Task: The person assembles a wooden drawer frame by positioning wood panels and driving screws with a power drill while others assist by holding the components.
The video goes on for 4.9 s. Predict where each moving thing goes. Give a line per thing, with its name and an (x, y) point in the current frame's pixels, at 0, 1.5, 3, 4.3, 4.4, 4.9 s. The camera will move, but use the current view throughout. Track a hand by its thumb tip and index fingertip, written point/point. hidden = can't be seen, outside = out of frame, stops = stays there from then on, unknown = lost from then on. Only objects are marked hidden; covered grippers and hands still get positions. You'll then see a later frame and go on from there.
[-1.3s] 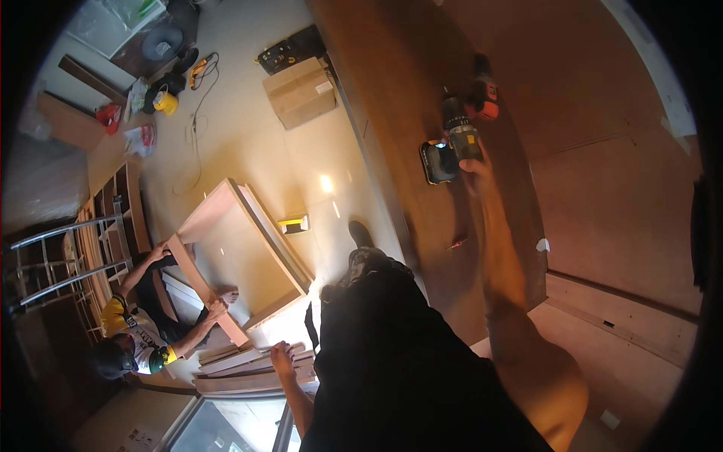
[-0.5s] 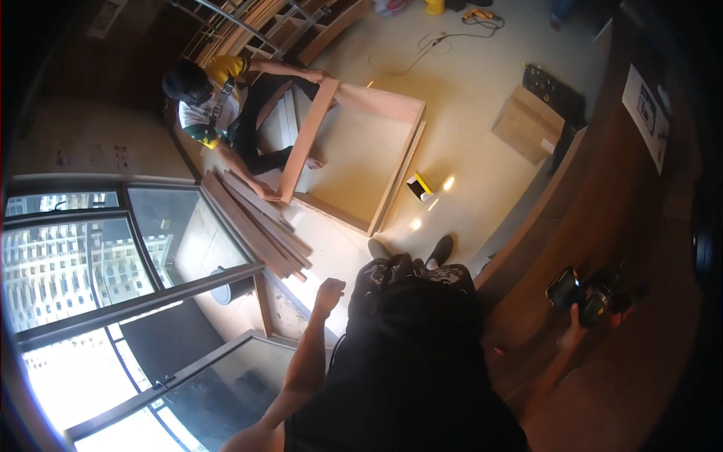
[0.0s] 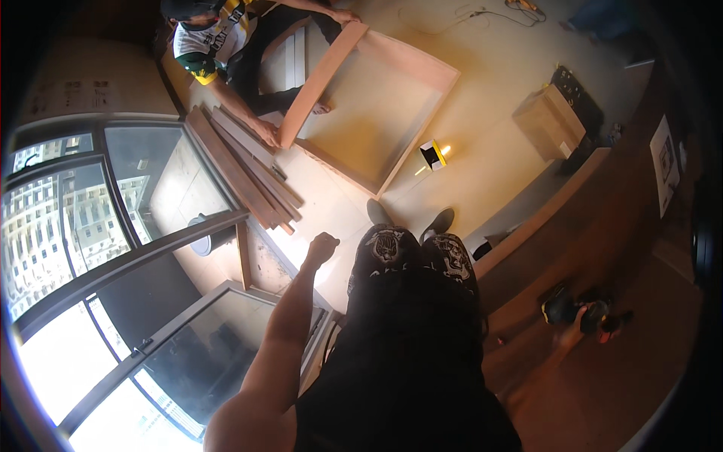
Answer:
gray and yellow cordless drill: (582, 312) (510, 211) (321, 207) (325, 206) stops
small yellow cardboard screw box: (433, 156) (450, 168) (318, 173) stops
left hand: (337, 241)/(335, 243) (435, 178)/(435, 173) (315, 173)/(311, 176) stops
right hand: (583, 308)/(589, 305) (512, 204)/(517, 205) (310, 214)/(322, 208) (318, 214)/(329, 198) stops

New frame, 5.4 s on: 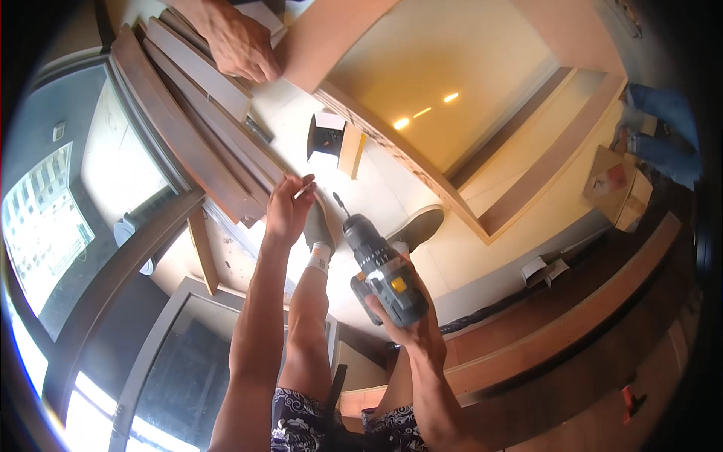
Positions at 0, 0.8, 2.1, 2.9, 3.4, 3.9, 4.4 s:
gray and yellow cordless drill: (387, 280) (484, 410) (313, 152) (356, 203) (348, 154) (331, 128) (328, 123)
black screw: (304, 189) (320, 306) (295, 99) (336, 124) (335, 98) (322, 90) (325, 93)
left hand: (298, 180)/(296, 181) (276, 277)/(294, 275) (294, 107)/(310, 100) (330, 131)/(346, 121) (326, 101)/(320, 103) (319, 96)/(322, 85) (322, 98)/(324, 103)
right hand: (367, 297)/(389, 254) (444, 433)/(461, 391) (331, 202)/(295, 85) (354, 246)/(357, 129) (351, 198)/(341, 100) (337, 174)/(323, 84) (336, 177)/(318, 80)

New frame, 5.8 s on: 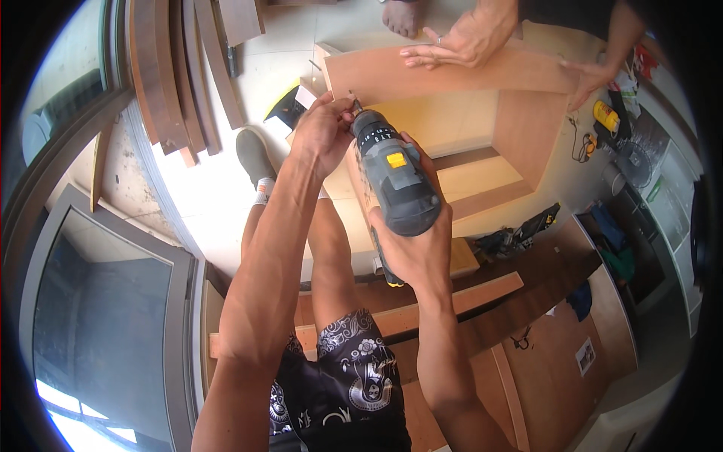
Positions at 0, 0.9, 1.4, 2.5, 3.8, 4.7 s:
gray and yellow cordless drill: (395, 175) (387, 176) (387, 171) (384, 159) (415, 177) (404, 169)
right hand: (377, 206)/(403, 142) (377, 210)/(403, 138) (379, 206)/(401, 135) (371, 192)/(396, 123) (404, 216)/(422, 141) (392, 205)/(411, 132)

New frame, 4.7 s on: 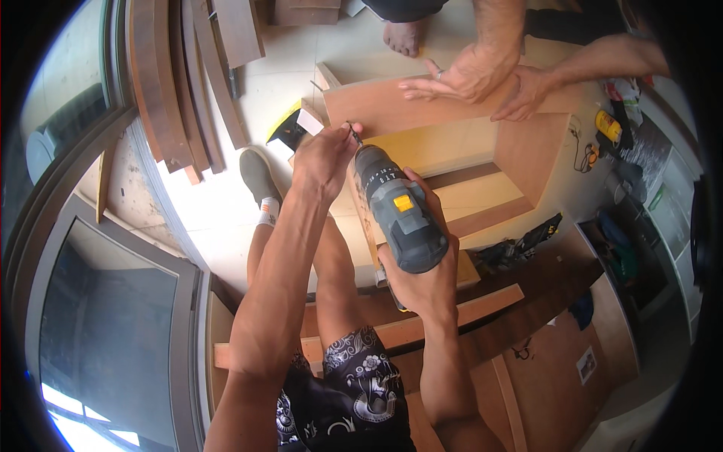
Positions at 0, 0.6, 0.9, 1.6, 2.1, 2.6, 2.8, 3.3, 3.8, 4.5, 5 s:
gray and yellow cordless drill: (402, 211) (392, 214) (398, 205) (399, 209) (401, 197) (399, 195) (396, 194) (396, 203) (388, 203) (386, 201) (383, 191)
left hand: (341, 126)/(346, 122) (346, 123)/(355, 122) (346, 120)/(355, 120) (343, 126)/(355, 125) (346, 125)/(356, 122) (347, 124)/(356, 120) (347, 123)/(357, 119) (426, 219)/(399, 153) (416, 243)/(406, 179) (412, 242)/(401, 174) (406, 226)/(396, 165)
right hand: (390, 245)/(409, 175) (379, 246)/(402, 175) (380, 228)/(407, 164) (388, 243)/(405, 172) (388, 233)/(403, 164) (389, 230)/(399, 162) (385, 230)/(398, 159) (368, 218)/(403, 159) (368, 222)/(397, 169) (366, 223)/(394, 168) (364, 212)/(391, 157)

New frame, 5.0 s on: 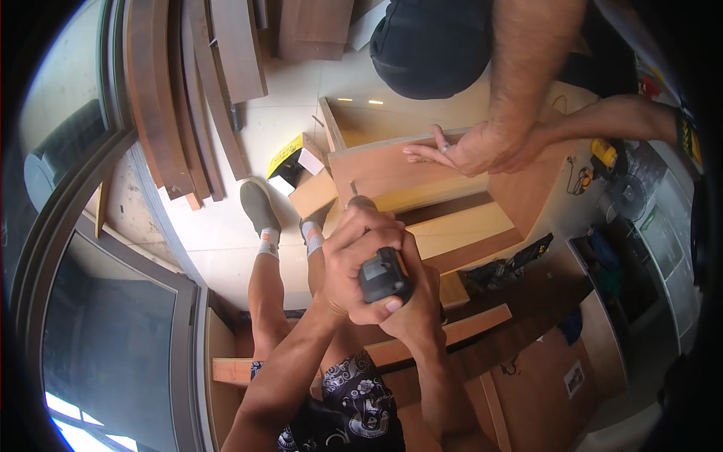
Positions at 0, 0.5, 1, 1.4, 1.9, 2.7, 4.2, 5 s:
gray and yellow cordless drill: (382, 267) (382, 264) (383, 267) (381, 327) (384, 330) (357, 349) (344, 356) (409, 426)
left hand: (399, 307)/(395, 244) (398, 302)/(393, 237) (357, 248)/(369, 175) (363, 175)/(347, 159) (367, 172)/(348, 144) (293, 158)/(289, 152) (230, 243)/(227, 232) (375, 394)/(373, 389)
right hand: (363, 279)/(390, 230) (360, 275)/(388, 225) (376, 286)/(403, 233) (370, 335)/(391, 308) (372, 340)/(395, 314) (344, 355)/(367, 338) (337, 360)/(361, 349) (399, 428)/(422, 422)

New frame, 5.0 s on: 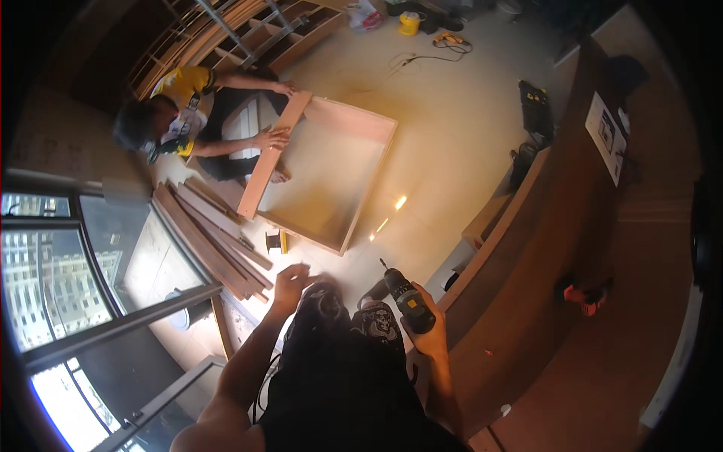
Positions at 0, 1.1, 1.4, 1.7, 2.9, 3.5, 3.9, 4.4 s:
gray and yellow cordless drill: (410, 304) (520, 55) (508, 21) (466, 1) (312, 36) (311, 68) stops
black screw: hidden (463, 48) (459, 36) (429, 21) (315, 70) (318, 96) stops
left hand: (306, 271)/(309, 271) (467, 48)/(469, 49) (460, 34)/(462, 35) (422, 21)/(424, 23) (315, 71)/(314, 69) (319, 98)/(317, 95) stops
right hand: (404, 318)/(417, 285) (525, 66)/(511, 44) (513, 26)/(494, 13) (471, 4)/outside (317, 31)/(301, 43) (317, 64)/(305, 74) stops

